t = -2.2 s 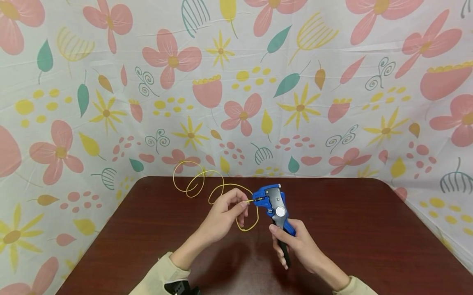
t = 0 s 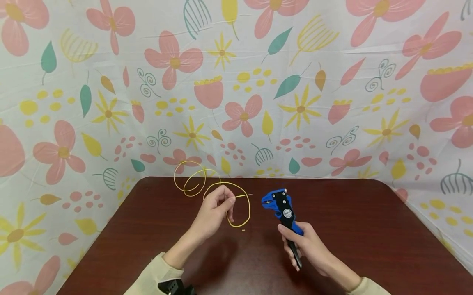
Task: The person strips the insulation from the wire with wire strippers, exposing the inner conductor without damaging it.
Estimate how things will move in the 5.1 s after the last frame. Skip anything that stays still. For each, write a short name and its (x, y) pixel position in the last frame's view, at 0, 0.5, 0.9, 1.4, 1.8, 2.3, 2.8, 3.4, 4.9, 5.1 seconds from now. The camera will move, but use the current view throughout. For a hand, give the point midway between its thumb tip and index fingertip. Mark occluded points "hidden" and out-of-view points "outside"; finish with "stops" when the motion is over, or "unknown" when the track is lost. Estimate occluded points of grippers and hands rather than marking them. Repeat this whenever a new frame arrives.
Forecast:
blue and black wire stripper: (287, 216) (285, 220) (283, 223) (282, 225) (286, 220) (287, 217) (287, 216) (291, 213) (282, 215) (281, 216)
left hand: (242, 200) (244, 200) (245, 201) (245, 202) (246, 202) (248, 202) (248, 202) (248, 202) (251, 203) (252, 203)
right hand: (290, 233) (288, 239) (287, 242) (286, 242) (288, 234) (290, 232) (288, 232) (290, 227) (281, 229) (279, 230)

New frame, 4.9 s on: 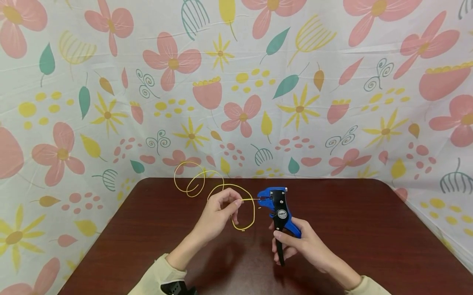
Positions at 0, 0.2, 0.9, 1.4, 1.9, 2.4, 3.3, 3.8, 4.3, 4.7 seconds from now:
right hand: (280, 229) (279, 230) (275, 233) (274, 235) stops

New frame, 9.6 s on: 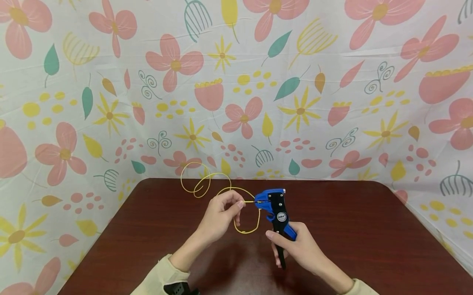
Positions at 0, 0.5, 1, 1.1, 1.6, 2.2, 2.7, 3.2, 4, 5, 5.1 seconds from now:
blue and black wire stripper: (282, 218) (281, 217) (292, 214) (292, 214) (289, 216) (290, 217) (289, 220) (289, 223) (292, 222) (317, 223) (320, 223)
left hand: (252, 205) (250, 203) (244, 202) (244, 202) (245, 201) (248, 201) (248, 201) (249, 202) (256, 204) (283, 209) (285, 209)
right hand: (278, 236) (278, 235) (288, 232) (287, 232) (287, 233) (289, 236) (290, 237) (291, 242) (293, 238) (322, 238) (324, 239)

